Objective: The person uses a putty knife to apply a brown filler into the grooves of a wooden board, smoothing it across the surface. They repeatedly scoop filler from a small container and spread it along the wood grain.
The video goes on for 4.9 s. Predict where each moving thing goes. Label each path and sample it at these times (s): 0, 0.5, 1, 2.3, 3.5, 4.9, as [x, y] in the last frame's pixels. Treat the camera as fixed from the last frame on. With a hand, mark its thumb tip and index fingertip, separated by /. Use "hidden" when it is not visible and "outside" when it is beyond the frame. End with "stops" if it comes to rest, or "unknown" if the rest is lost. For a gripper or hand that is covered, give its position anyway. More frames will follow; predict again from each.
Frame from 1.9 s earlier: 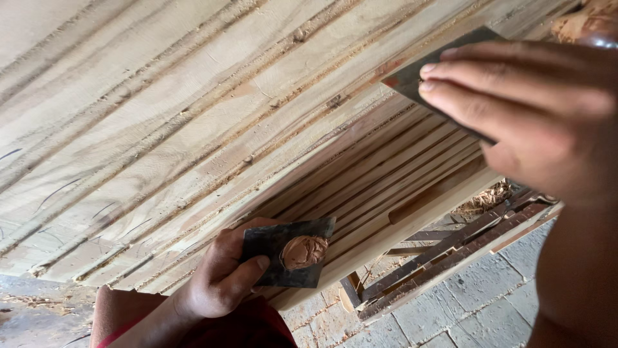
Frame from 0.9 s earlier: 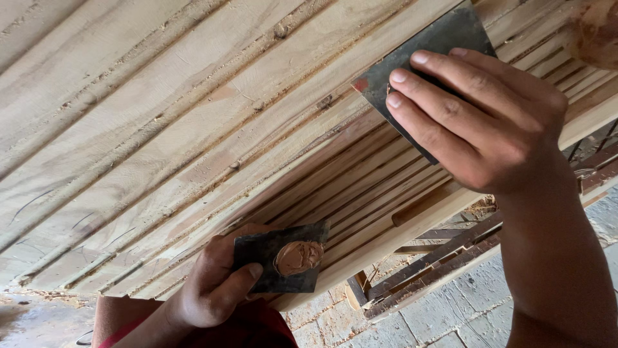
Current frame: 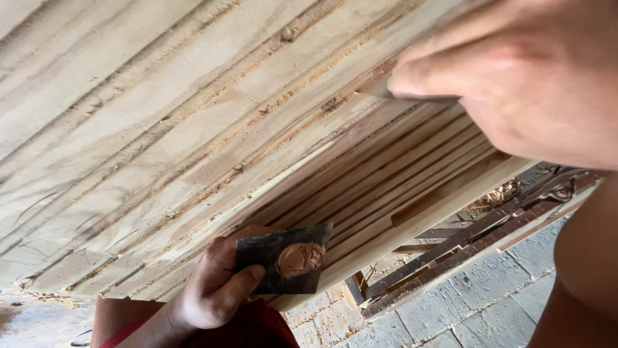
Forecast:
metal scraper plate with a blob of brown filler: [283, 260] [286, 262] [285, 262] [236, 233] outside outside
flat metal putty scraper blade: [406, 89] [394, 134] [372, 117] [361, 197] [286, 194] [258, 223]
left hand: [257, 271]/[280, 242] [257, 272]/[287, 239] [255, 272]/[286, 241] [219, 255]/[218, 214] outside outside
right hand: [447, 90]/[433, 96] [376, 147]/[367, 145] [342, 140]/[335, 137] [376, 212]/[368, 189] [291, 227]/[260, 209] [294, 183]/[270, 209]

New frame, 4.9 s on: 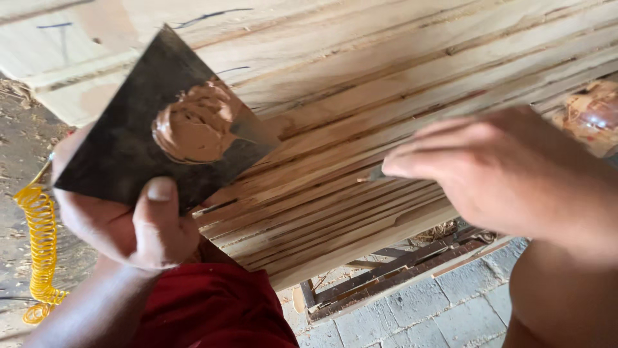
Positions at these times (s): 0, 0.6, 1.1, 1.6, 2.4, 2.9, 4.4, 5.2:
metal scraper plate with a blob of brown filler: [166, 130] [150, 124] [242, 239] [263, 259] [257, 229] [282, 217] [185, 184] [239, 202]
flat metal putty scraper blade: [379, 173] [373, 210] [357, 207] [332, 192] [353, 248] [364, 250] [342, 216] [347, 226]
left hand: [151, 182]/[116, 141] [140, 171]/[99, 106] [221, 254]/[232, 219] [245, 268]/[257, 239] [240, 249]/[241, 216] [259, 229]/[270, 184] [159, 202]/[153, 160] [215, 219]/[220, 178]
right hand: [427, 146]/[394, 163] [395, 228]/[383, 209] [386, 211]/[360, 210] [353, 204]/[329, 202] [362, 257]/[367, 233] [382, 268]/[361, 257] [399, 213]/[357, 216] [389, 222]/[361, 229]

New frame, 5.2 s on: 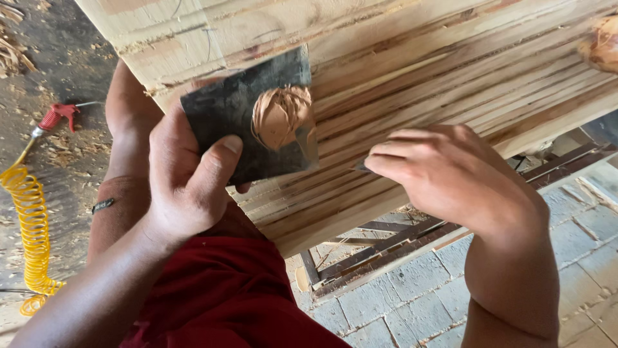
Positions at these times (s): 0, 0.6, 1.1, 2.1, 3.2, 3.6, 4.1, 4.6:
metal scraper plate with a blob of brown filler: [253, 118] [293, 121] [343, 136] [412, 98] [284, 181] hidden hidden outside
flat metal putty scraper blade: [365, 167] [354, 171] [392, 234] [407, 173] [319, 254] [189, 123] outside outside
left hand: [227, 138]/[230, 88] [256, 140]/[267, 113] [323, 142]/[338, 107] [398, 95]/[411, 73] [251, 158]/[300, 138] unknown
right hand: [411, 158]/[380, 169] [358, 197]/[360, 181] [399, 234]/[396, 216] [414, 173]/[413, 154] [338, 256]/[335, 225] [214, 124]/[209, 104] outside outside

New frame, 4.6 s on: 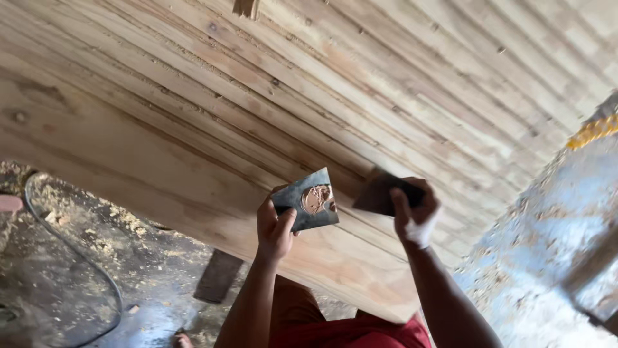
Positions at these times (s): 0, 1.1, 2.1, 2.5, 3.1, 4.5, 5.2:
metal scraper plate with a blob of brown filler: [306, 201] [340, 169] [332, 146] stops
flat metal putty scraper blade: [386, 193] [403, 180] [440, 176] [437, 177] [451, 184] [434, 172] [423, 170]
left hand: [293, 210]/[296, 194] [326, 166]/[335, 157] [320, 151]/[323, 134] stops
right hand: [398, 186]/[404, 181] [426, 198]/[423, 183] [450, 181]/[443, 176] [453, 187]/[440, 176] [466, 194]/[456, 183] [449, 177]/[434, 170] [436, 173]/[426, 169]

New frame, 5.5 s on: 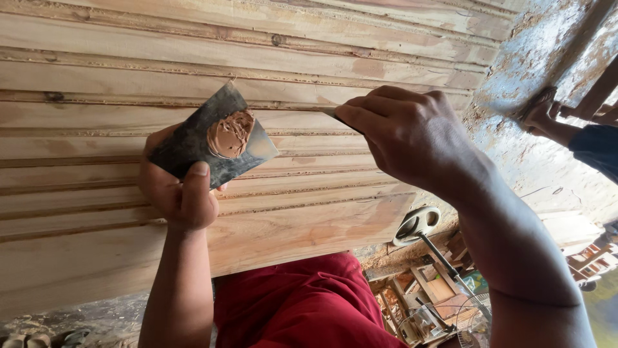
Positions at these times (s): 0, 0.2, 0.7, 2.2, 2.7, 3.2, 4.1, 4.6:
metal scraper plate with a blob of brown filler: [214, 138] [215, 138] [216, 140] [208, 143] [160, 149] [169, 155] [151, 154] [146, 159]
flat metal putty scraper blade: [338, 115] [331, 114] [329, 119] [282, 121] [256, 121] [244, 122] [213, 121] [205, 129]
left hand: [200, 163]/[194, 131] [200, 162]/[196, 133] [200, 164]/[196, 132] [189, 166]/[184, 132] [153, 179]/[141, 148] [155, 181]/[147, 152] [141, 187]/[129, 150] [132, 185]/[123, 147]
right hand: [363, 115]/[340, 112] [355, 117]/[331, 110] [359, 122]/[336, 119] [306, 116]/[287, 122] [281, 128]/[256, 115] [268, 129]/[242, 119] [241, 130]/[209, 118] [230, 136]/[201, 125]

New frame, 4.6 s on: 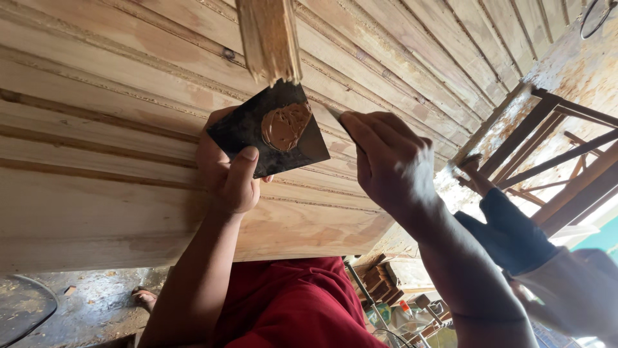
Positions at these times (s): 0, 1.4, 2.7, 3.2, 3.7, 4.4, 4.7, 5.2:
metal scraper plate with a blob of brown filler: [270, 130] [210, 143] [211, 144] [210, 143] [204, 144] [198, 141] stops
flat metal putty scraper blade: [342, 120] [306, 116] [332, 109] [360, 119] [362, 140] [364, 137] [364, 157] [376, 127]
left hand: [252, 149]/[249, 114] [191, 170]/[179, 135] [194, 171]/[181, 132] [192, 171]/[181, 137] [189, 172]/[175, 137] [183, 169]/[166, 136] [188, 169]/[171, 146] [185, 169]/[169, 142]
right hand: [359, 131]/[344, 116] [317, 131]/[302, 110] [342, 118]/[332, 107] [367, 123]/[358, 115] [373, 142]/[361, 138] [364, 146]/[359, 132] [373, 156]/[359, 148] [383, 131]/[376, 124]

